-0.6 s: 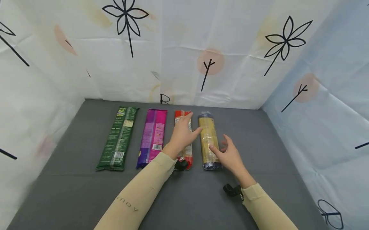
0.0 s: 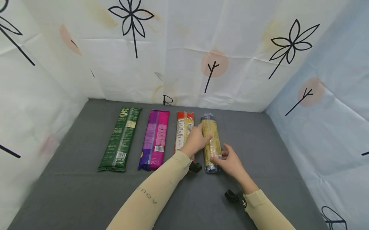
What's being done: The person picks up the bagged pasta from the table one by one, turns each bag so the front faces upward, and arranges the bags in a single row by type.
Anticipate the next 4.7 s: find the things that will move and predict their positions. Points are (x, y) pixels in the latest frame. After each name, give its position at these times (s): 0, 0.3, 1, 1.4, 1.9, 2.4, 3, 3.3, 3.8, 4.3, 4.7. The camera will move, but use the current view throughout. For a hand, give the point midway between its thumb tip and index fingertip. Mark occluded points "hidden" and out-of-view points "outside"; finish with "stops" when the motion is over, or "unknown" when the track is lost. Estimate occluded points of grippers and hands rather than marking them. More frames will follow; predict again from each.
clear and blue La Sicilia spaghetti bag: (212, 142) (211, 142) (211, 141) (210, 142) (211, 135) (207, 124) (198, 126) (199, 130) (201, 134) (204, 137) (209, 137)
left hand: (207, 129) (208, 134) (209, 136) (207, 135) (209, 130) (208, 123) (199, 126) (197, 126) (199, 129) (203, 133) (206, 134)
right hand: (218, 151) (216, 152) (213, 154) (211, 151) (212, 145) (213, 142) (204, 147) (206, 144) (210, 142) (210, 146) (216, 143)

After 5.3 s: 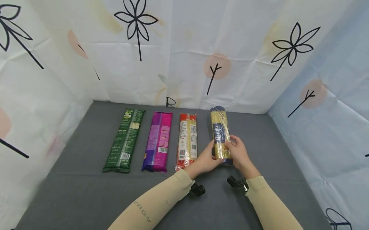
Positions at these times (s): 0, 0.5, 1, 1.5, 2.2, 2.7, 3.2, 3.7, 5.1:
left hand: (219, 149) (220, 154) (220, 155) (205, 143) (180, 127) (182, 128) (184, 130) (184, 131) (184, 125)
right hand: (228, 139) (229, 139) (228, 140) (222, 134) (205, 138) (195, 146) (191, 150) (190, 150) (194, 142)

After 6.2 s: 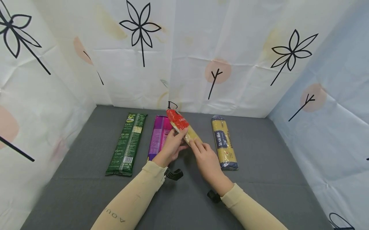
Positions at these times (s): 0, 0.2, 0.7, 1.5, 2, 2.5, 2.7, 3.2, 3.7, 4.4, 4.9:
red spaghetti bag: (189, 134) (188, 135) (187, 137) (188, 143) (190, 143) (195, 139) (198, 138) (200, 138) (200, 141) stops
left hand: (183, 128) (182, 128) (181, 130) (182, 131) (187, 134) (191, 136) (194, 139) (195, 142) (194, 145) (193, 148) (187, 148)
right hand: (192, 147) (191, 148) (190, 151) (196, 147) (196, 148) (199, 143) (202, 142) (205, 142) (203, 144) stops

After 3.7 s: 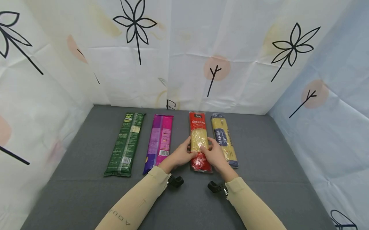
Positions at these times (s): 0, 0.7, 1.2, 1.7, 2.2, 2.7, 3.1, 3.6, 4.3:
left hand: (194, 144) (193, 147) (186, 148) (165, 137) (156, 125) (163, 122) (161, 123) (156, 121) (153, 123)
right hand: (203, 143) (202, 143) (202, 144) (189, 142) (170, 147) (163, 155) (163, 157) (165, 161) (164, 164)

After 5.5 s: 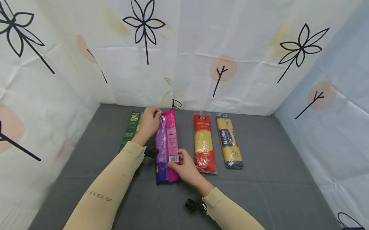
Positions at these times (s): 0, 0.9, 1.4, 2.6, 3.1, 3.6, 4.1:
pink and purple spaghetti bag: (167, 146) (172, 125) (169, 122) (167, 131) (168, 139) (170, 139) (174, 136)
left hand: (159, 113) (160, 104) (155, 103) (155, 116) (159, 119) (163, 119) (169, 128)
right hand: (169, 158) (179, 138) (179, 135) (174, 144) (177, 149) (177, 149) (180, 145)

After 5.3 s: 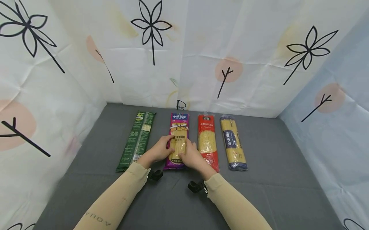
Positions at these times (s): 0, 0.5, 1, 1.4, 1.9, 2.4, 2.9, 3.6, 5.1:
dark green spaghetti bag: (137, 141) (137, 141) (137, 141) (137, 141) (137, 141) (142, 143) (142, 142) (143, 142) (148, 133)
left hand: (173, 142) (173, 142) (169, 146) (146, 131) (136, 134) (137, 131) (135, 127) (136, 123) (138, 115)
right hand: (182, 146) (182, 146) (178, 144) (166, 141) (159, 143) (149, 149) (146, 157) (146, 156) (153, 144)

